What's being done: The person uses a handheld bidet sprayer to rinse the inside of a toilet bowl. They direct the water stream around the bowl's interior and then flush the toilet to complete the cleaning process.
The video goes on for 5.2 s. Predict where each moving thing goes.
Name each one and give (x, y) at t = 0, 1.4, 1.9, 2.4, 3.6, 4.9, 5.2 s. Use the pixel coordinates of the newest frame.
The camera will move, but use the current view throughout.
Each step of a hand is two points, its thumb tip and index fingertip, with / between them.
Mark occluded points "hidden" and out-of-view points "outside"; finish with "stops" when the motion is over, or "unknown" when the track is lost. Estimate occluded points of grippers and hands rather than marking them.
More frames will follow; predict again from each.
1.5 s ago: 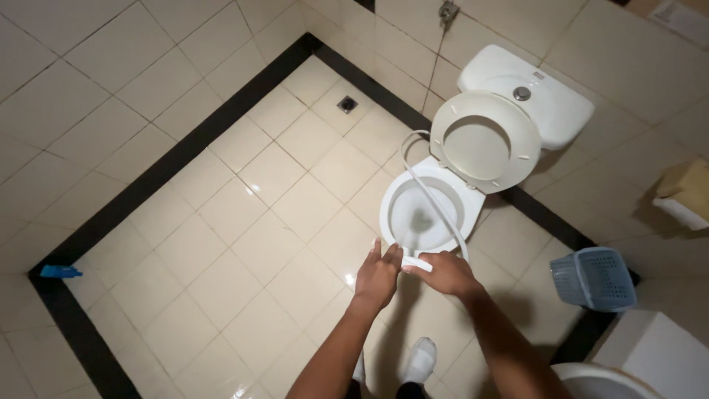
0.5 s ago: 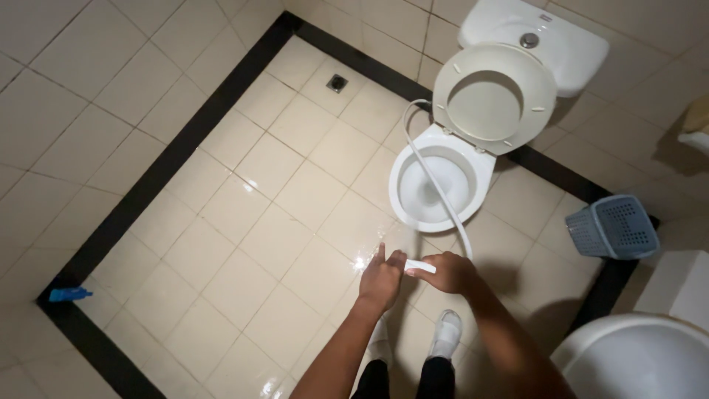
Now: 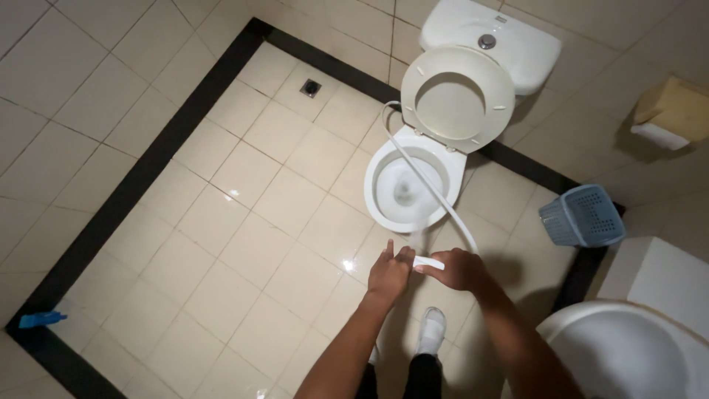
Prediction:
white handheld bidet sprayer with hose: (429, 263) (449, 206) (437, 208) (437, 205) (417, 207) (387, 219) (397, 212)
left hand: (405, 266)/(409, 251) (424, 217)/(425, 194) (411, 218)/(413, 194) (407, 216)/(412, 193) (386, 213)/(395, 186) (362, 232)/(364, 211) (372, 227)/(373, 205)
right hand: (420, 270)/(430, 269) (440, 212)/(449, 205) (428, 215)/(439, 211) (426, 214)/(438, 209) (403, 214)/(419, 210) (376, 227)/(394, 229) (387, 219)/(399, 216)

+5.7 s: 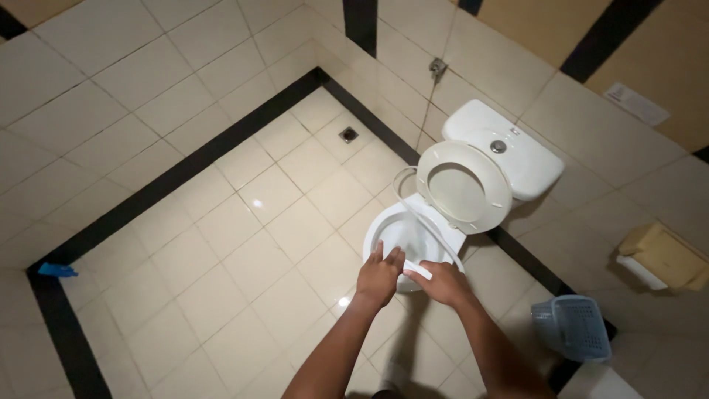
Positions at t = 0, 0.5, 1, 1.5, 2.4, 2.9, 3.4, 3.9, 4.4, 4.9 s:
white handheld bidet sprayer with hose: (418, 269) (452, 276) (463, 281) (436, 270) (430, 280) (454, 296) (443, 294) (429, 292) stops
left hand: (392, 271)/(400, 253) (431, 275)/(437, 256) (440, 278)/(449, 259) (409, 269)/(418, 251) (407, 283)/(411, 262) (428, 294)/(437, 274) (419, 291)/(427, 274) (412, 295)/(418, 276) (401, 294)/(408, 287) (401, 292)/(410, 286)
right hand: (407, 273)/(420, 269) (443, 278)/(450, 278) (453, 283)/(457, 284) (426, 271)/(436, 274) (418, 285)/(429, 285) (442, 298)/(451, 296) (432, 297)/(446, 297) (417, 297)/(427, 295) (412, 301)/(428, 300) (412, 301)/(425, 301)

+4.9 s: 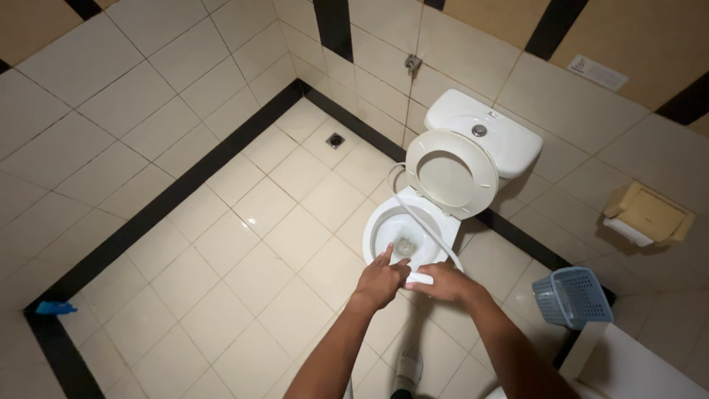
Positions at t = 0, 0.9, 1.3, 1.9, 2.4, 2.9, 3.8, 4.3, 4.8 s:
white handheld bidet sprayer with hose: (420, 278) (420, 272) (420, 271) (425, 269) (444, 275) (441, 276) (402, 281) (380, 298) (364, 313)
left hand: (396, 281)/(404, 274) (397, 274)/(407, 261) (400, 273)/(406, 261) (401, 271)/(410, 259) (427, 276)/(432, 263) (421, 276)/(426, 265) (385, 287)/(388, 271) (363, 303)/(366, 287) (342, 317)/(348, 306)
right hand: (408, 287)/(420, 287) (411, 276)/(419, 271) (408, 275)/(418, 273) (415, 272)/(422, 266) (433, 277)/(436, 276) (430, 278)/(436, 276) (390, 287)/(402, 288) (370, 304)/(380, 301) (352, 321)/(364, 320)

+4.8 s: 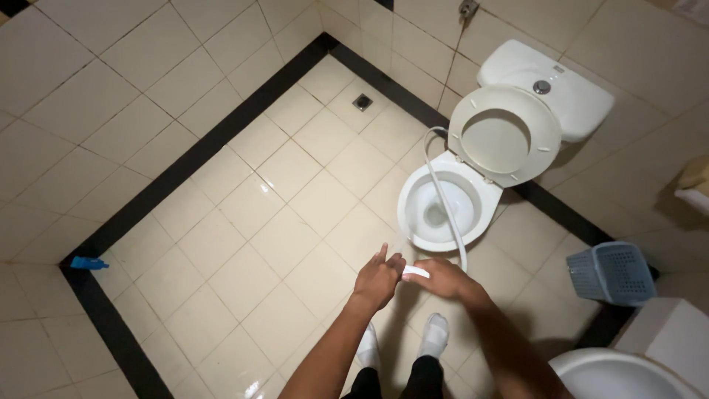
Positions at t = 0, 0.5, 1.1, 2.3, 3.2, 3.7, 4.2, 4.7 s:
white handheld bidet sprayer with hose: (417, 272) (416, 281) (448, 277) (487, 237) (485, 214) (476, 204) (482, 193) (497, 187)
left hand: (392, 275)/(398, 265) (390, 284)/(397, 275) (423, 279)/(429, 270) (464, 241)/(464, 231) (464, 220)/(465, 210) (449, 210)/(454, 197) (456, 198)/(462, 180) (472, 190)/(479, 171)
right hand: (405, 279)/(416, 279) (404, 288)/(416, 289) (436, 281)/(444, 283) (478, 241)/(485, 244) (478, 217)/(485, 221) (467, 208)/(480, 212) (473, 196)/(481, 197) (487, 190)/(493, 185)

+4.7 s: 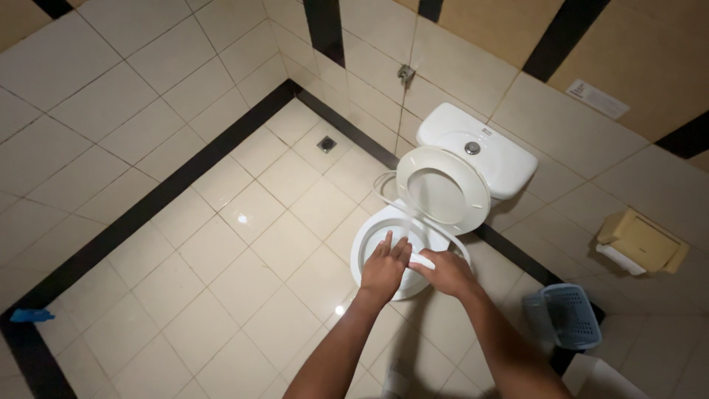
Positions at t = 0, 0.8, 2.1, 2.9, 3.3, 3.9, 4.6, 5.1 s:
white handheld bidet sprayer with hose: (422, 260) (436, 246) (450, 196) (448, 253) (434, 264) (408, 287) (376, 312) (350, 334)
left hand: (400, 262)/(407, 244) (410, 246)/(422, 224) (428, 192)/(440, 171) (425, 250)/(434, 234) (417, 264)/(423, 247) (390, 293)/(395, 273) (355, 313)/(364, 300) (333, 335)/(340, 321)
right hand: (411, 266)/(420, 258) (425, 248)/(433, 240) (440, 195)/(446, 197) (438, 255)/(440, 253) (422, 266)/(434, 270) (399, 290)/(408, 288) (364, 317)/(375, 316) (340, 341)/(345, 339)

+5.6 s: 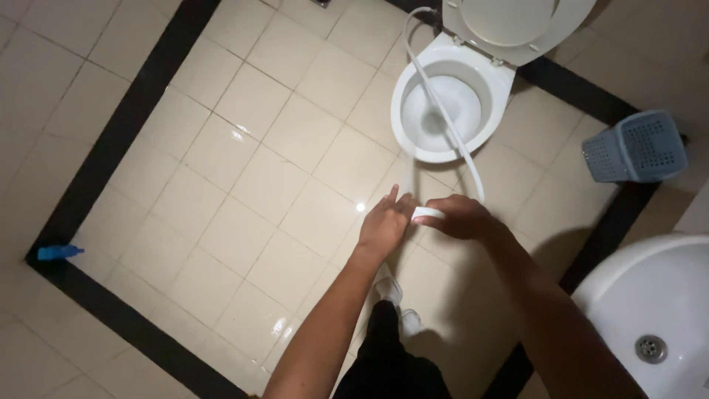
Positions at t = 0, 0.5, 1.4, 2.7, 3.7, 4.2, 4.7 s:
white handheld bidet sprayer with hose: (429, 213) (448, 231) (498, 220) (462, 218) (429, 236) (452, 236) (471, 236)
left hand: (403, 215)/(412, 201) (426, 236)/(429, 223) (472, 220)/(481, 203) (436, 222)/(443, 202) (410, 244)/(409, 225) (426, 241)/(430, 226) (445, 239)/(451, 224)
right hand: (419, 223)/(427, 223) (437, 242)/(449, 234) (486, 228)/(500, 224) (451, 230)/(463, 219) (417, 251)/(430, 240) (440, 249)/(453, 241) (462, 248)/(471, 240)

